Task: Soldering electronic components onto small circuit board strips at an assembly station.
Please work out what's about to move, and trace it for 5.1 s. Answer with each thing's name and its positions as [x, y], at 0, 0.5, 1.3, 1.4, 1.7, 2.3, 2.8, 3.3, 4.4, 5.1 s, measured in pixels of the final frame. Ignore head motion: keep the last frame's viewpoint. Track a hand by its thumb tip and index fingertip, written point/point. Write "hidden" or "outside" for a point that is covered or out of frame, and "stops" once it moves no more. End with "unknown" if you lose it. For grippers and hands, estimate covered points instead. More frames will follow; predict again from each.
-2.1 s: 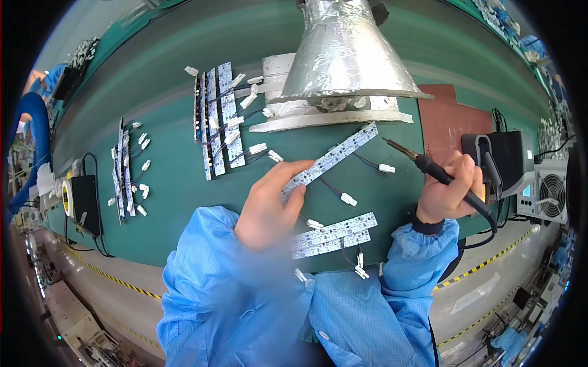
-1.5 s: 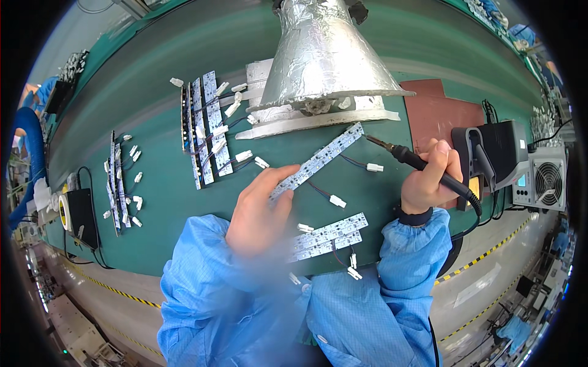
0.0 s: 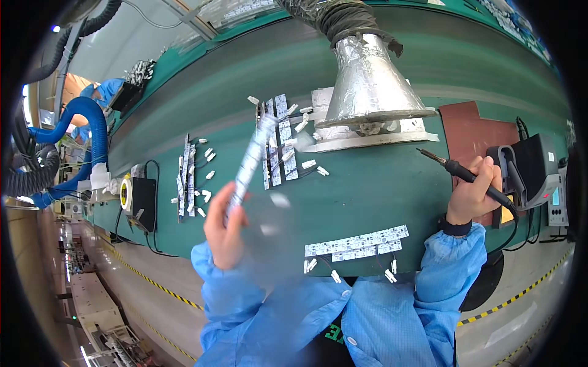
black soldering iron: [467, 175] [465, 174] [471, 175] [473, 177] [452, 188] [459, 185] [458, 187] [429, 206] [393, 223] [420, 214]
long circuit board strip: [250, 165] [253, 144] stops
long circuit board strip: [356, 242] [356, 242] [360, 214] [363, 189] [367, 184] [365, 189] [365, 189] [366, 186] [367, 179] [366, 178]
left hand: [237, 206]/[233, 184] [253, 167]/[249, 150] [332, 235]/[340, 214] [344, 213]/[347, 189] [342, 208]/[350, 182] [339, 205]/[341, 186] [340, 206]/[345, 189] [339, 203]/[349, 182] stops
right hand: [488, 158]/[477, 177] [485, 154]/[474, 175] [493, 157]/[481, 177] [495, 160]/[482, 180] [477, 168]/[463, 192] [488, 172]/[474, 192] [488, 176]/[474, 194] [457, 197]/[446, 211] [402, 213]/[407, 222] [439, 202]/[433, 215]

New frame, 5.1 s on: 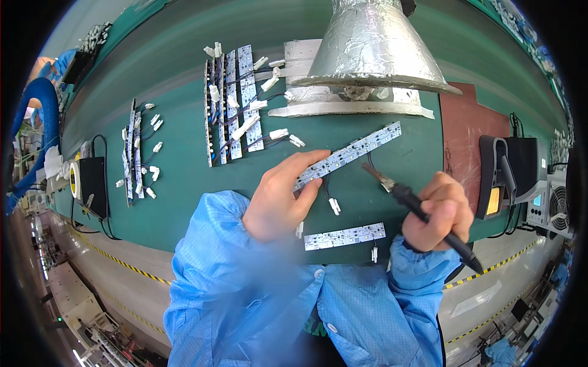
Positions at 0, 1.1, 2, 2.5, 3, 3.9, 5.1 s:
black soldering iron: [418, 208] [423, 192] [451, 174] [451, 173] [459, 173] stops
long circuit board strip: [349, 154] [347, 155] [346, 153] [345, 152] [343, 153] [195, 110] hidden
large bunch of circuit board strips: [234, 104] [234, 104] [234, 104] [234, 104] [234, 104] [234, 104] [233, 88]
left hand: [315, 180]/[326, 153] [313, 181]/[325, 155] [310, 186]/[318, 159] [309, 186]/[317, 159] [307, 185]/[316, 158] [199, 141]/[195, 124] [246, 120]/[222, 78]
right hand: [445, 199]/[432, 209] [445, 175]/[435, 192] [473, 153]/[456, 170] [471, 152]/[455, 170] [482, 152]/[464, 170] [487, 152]/[471, 171] [485, 154]/[471, 176]

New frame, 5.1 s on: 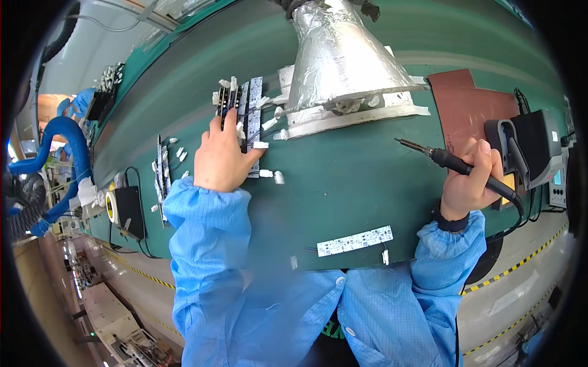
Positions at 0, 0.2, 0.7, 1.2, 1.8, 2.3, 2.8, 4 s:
black soldering iron: [459, 165] [461, 167] [463, 162] [462, 164] [425, 204] [379, 221] [377, 220] [414, 195]
short circuit board strip: [355, 241] [355, 241] [355, 241] [358, 241] [333, 177] stops
large bunch of circuit board strips: [241, 119] [231, 88] [236, 33] [241, 53] stops
left hand: [259, 144]/[232, 110] [245, 110]/[225, 87] [238, 34]/[216, 19] [346, 253]/[349, 234] [325, 195]/[327, 169] [323, 198]/[330, 172] [323, 199]/[331, 173] [320, 198]/[326, 172]
right hand: [484, 142]/[473, 168] [486, 143]/[474, 168] [488, 139]/[475, 163] [487, 139]/[475, 166] [451, 193]/[441, 206] [389, 215]/[396, 223] [386, 214]/[395, 220] [428, 175]/[426, 191]

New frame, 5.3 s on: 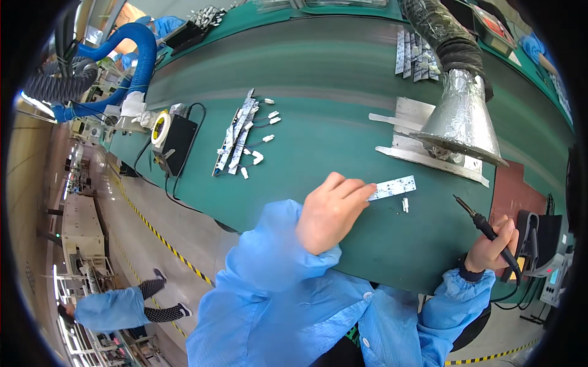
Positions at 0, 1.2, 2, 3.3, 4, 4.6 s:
short circuit board strip: [379, 191] [283, 170] [294, 170] [286, 178] stops
small bunch of circuit board strips: [235, 134] [235, 134] [235, 134] [242, 122] [324, 200] [412, 234]
left hand: [362, 204]/[372, 186] [282, 206]/[280, 196] [283, 214]/[293, 193] [244, 138]/[233, 122] [290, 225]/[300, 201] [382, 252]/[398, 236]

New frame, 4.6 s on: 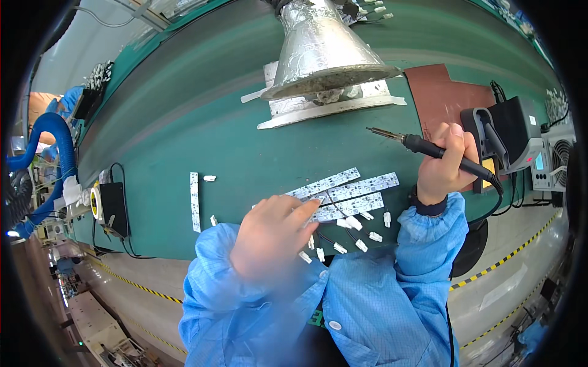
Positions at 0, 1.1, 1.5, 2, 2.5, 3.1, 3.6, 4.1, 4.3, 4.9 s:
black soldering iron: [435, 151] [381, 161] [360, 166] [359, 166] [360, 165] [404, 150] [415, 143] stops
short circuit board strip: hidden [291, 149] [298, 152] [302, 151] [303, 151] [294, 155] [299, 171] [300, 179] stops
left hand: [308, 227]/[313, 205] [294, 159]/[293, 139] [299, 162]/[297, 144] [298, 163]/[298, 145] [298, 163]/[298, 144] [297, 165]/[294, 145] [301, 179]/[298, 154] [306, 188]/[300, 162] stops
right hand: [455, 123]/[445, 149] [394, 141]/[393, 155] [363, 146]/[372, 161] [357, 148]/[371, 162] [357, 147]/[370, 162] [426, 125]/[419, 149] [440, 120]/[432, 143] stops

